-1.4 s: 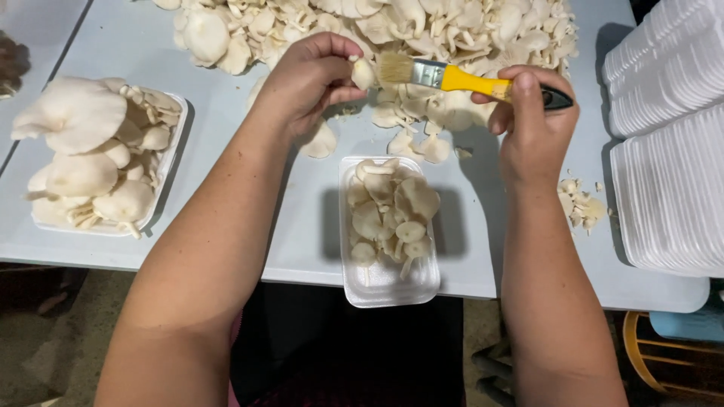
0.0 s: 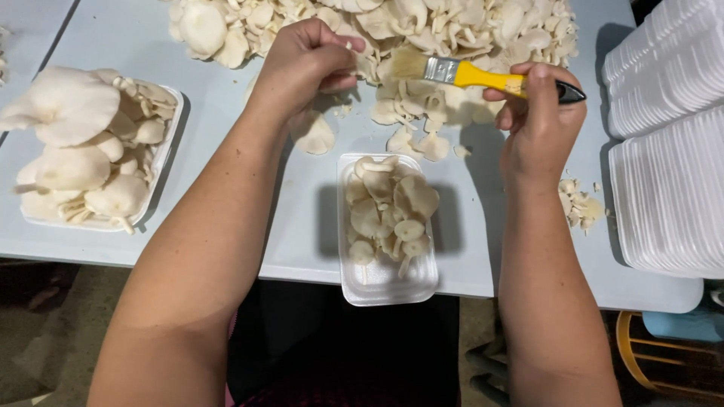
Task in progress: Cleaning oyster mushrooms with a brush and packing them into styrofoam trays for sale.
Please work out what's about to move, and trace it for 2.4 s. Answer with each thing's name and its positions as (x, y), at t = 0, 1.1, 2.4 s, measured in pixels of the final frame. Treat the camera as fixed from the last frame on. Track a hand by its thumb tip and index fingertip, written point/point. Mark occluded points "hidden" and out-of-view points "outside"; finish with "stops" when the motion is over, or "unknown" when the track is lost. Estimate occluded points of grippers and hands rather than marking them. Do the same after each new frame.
left hand: (353, 63)/(334, 59) (354, 61)/(364, 45) (331, 184)/(348, 176)
right hand: (540, 67)/(519, 74) (524, 69)/(507, 78) (524, 69)/(506, 81)

